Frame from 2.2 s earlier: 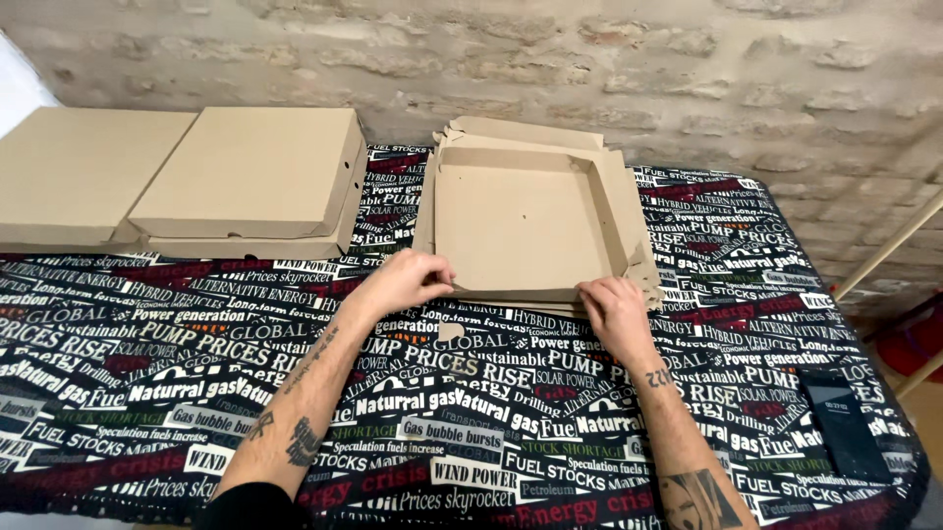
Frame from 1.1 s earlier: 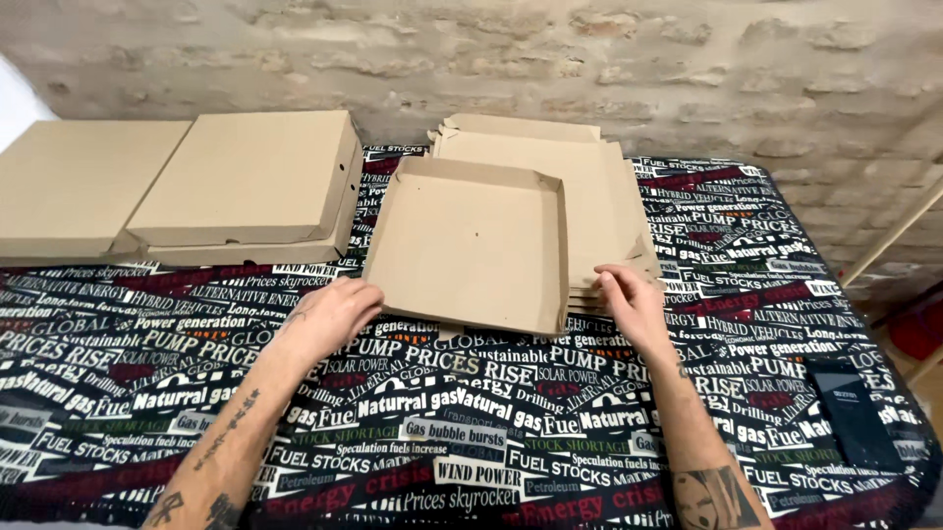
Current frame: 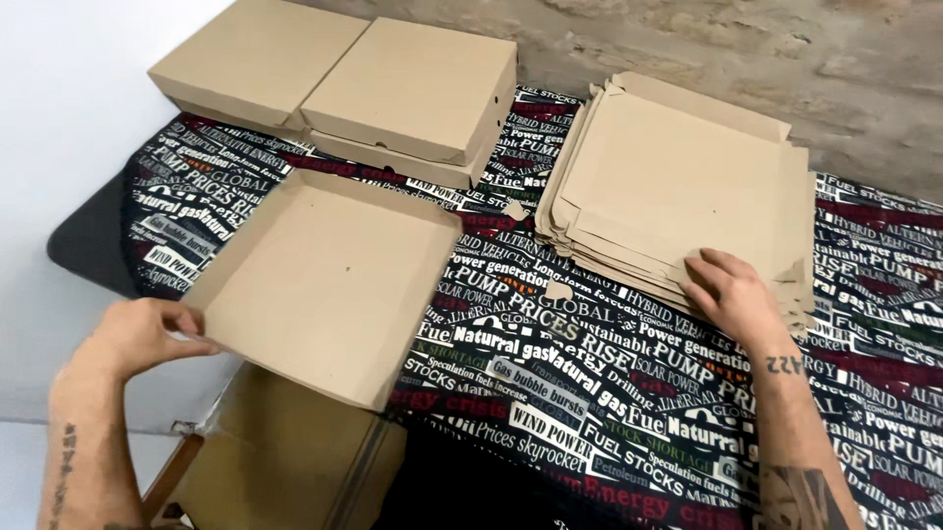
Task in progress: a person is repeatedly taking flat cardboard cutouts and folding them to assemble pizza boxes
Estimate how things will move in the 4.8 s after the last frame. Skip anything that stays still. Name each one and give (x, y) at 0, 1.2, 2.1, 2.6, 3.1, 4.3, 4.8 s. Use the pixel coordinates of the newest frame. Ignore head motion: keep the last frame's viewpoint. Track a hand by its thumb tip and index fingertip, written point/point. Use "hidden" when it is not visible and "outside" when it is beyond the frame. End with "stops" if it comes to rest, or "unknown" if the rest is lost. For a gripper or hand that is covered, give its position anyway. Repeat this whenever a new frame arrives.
folded cardboard pizza box lid: (332, 283) (310, 248) stops
cardboard pizza box base cutout: (681, 184) (648, 244) (703, 257) (705, 260) (714, 262) (723, 264) (727, 266)
left hand: (219, 354)/(188, 347) (498, 282)/(529, 245) (562, 317)/(551, 310) (570, 326)/(563, 322) (560, 316)/(554, 315) (585, 336)/(574, 336) (575, 307)/(599, 306)
right hand: (683, 287)/(688, 260) (721, 321)/(717, 331) (627, 362)/(633, 331) (645, 351)/(638, 333) (650, 351)/(641, 341) (620, 350)/(601, 332) (631, 365)/(610, 360)

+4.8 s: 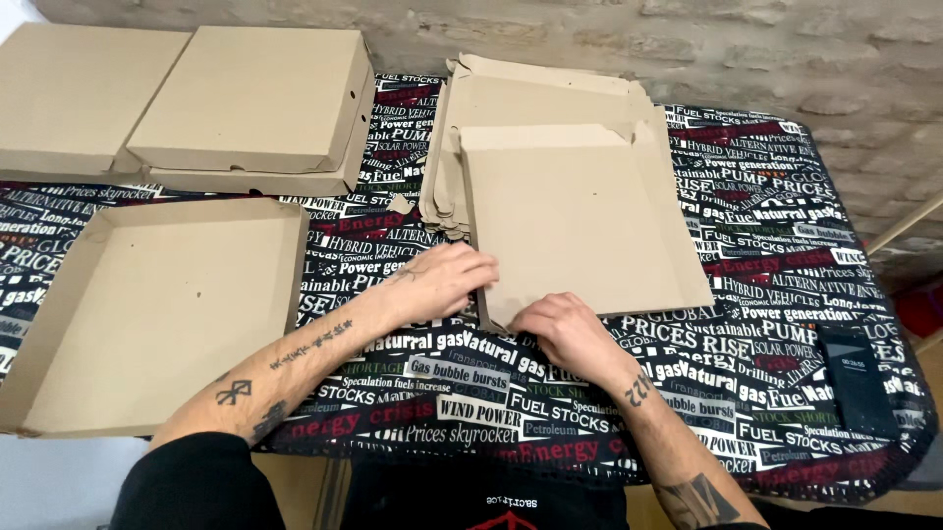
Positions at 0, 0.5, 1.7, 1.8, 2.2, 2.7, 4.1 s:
cardboard pizza box base cutout: (575, 224) (505, 194) (532, 222) (512, 233) (501, 202) (527, 209) (542, 216)
left hand: (473, 291)/(495, 284) (422, 280)/(421, 270) (439, 285)/(453, 267) (425, 278)/(427, 251) (445, 284)/(441, 279) (437, 302)/(435, 289) (459, 320)/(460, 304)
right hand: (538, 331)/(517, 332) (646, 251)/(637, 247) (552, 312)/(538, 315) (566, 311)/(561, 320) (554, 287)/(556, 250) (547, 290)/(536, 276) (830, 354)/(861, 357)

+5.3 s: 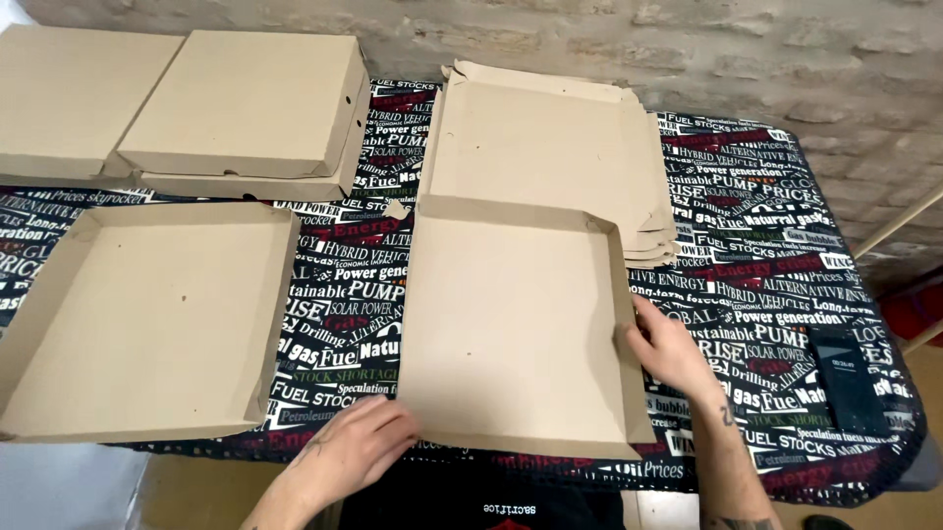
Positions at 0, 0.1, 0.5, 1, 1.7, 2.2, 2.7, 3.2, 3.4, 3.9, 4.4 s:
folded cardboard pizza box lid: (152, 315) (152, 315) (152, 315) (152, 315) (129, 291) (256, 186) (604, 202) (553, 246) (545, 245) (542, 256) (537, 253)
cardboard pizza box base cutout: (516, 321) (518, 343) (524, 349) (523, 255) (522, 252) (522, 252) hidden hidden hidden hidden hidden
left hand: (416, 441)/(414, 435) (411, 457)/(403, 455) (417, 466)/(408, 459) (421, 343)/(417, 306) (228, 346)/(206, 375) (176, 332)/(206, 334) (337, 321)/(417, 304) (419, 308)/(421, 308) (410, 307)/(419, 305) (427, 309)/(416, 311) (429, 316)/(403, 289)
right hand: (629, 326)/(615, 301) (637, 343)/(632, 312) (654, 350)/(640, 340) (631, 256)/(636, 239) (649, 291)/(654, 275) (625, 329)/(622, 298) (669, 376)/(666, 353) (627, 359)/(631, 339) (617, 357)/(620, 335) (613, 360)/(621, 354) (609, 355)/(619, 339)

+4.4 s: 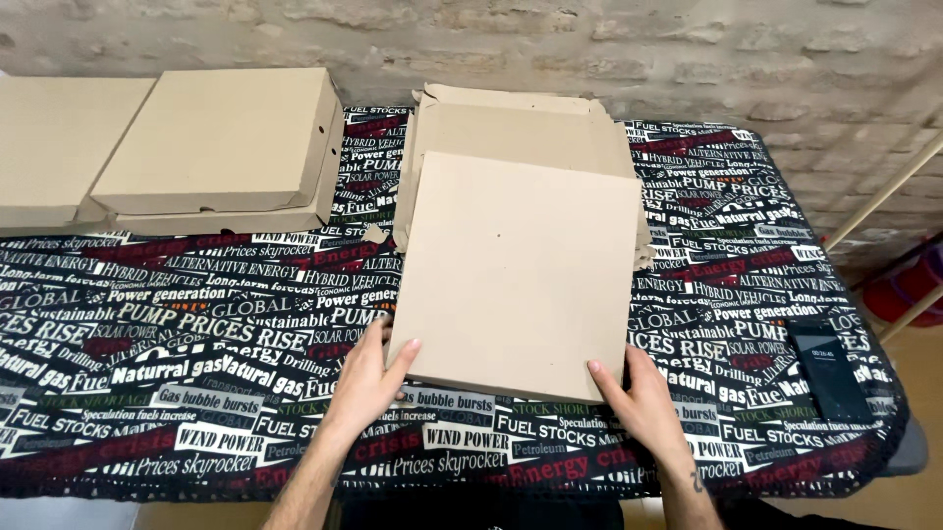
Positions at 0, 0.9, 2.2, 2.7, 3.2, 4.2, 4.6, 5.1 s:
folded cardboard pizza box lid: (516, 269) (512, 273) (503, 310) (505, 302) stops
left hand: (412, 340)/(386, 314) (437, 194)/(420, 200) (400, 199)/(405, 207) (400, 189)/(407, 188) (371, 184)/(401, 171) (373, 189)/(394, 199) (398, 192)/(399, 169) (424, 207)/(410, 163)
right hand: (594, 364)/(604, 347) (597, 229)/(616, 239) (600, 225)/(621, 233) (603, 216)/(621, 223) (604, 220)/(601, 221) (603, 224)/(613, 209) (602, 227)/(609, 210) (612, 226)/(620, 217)

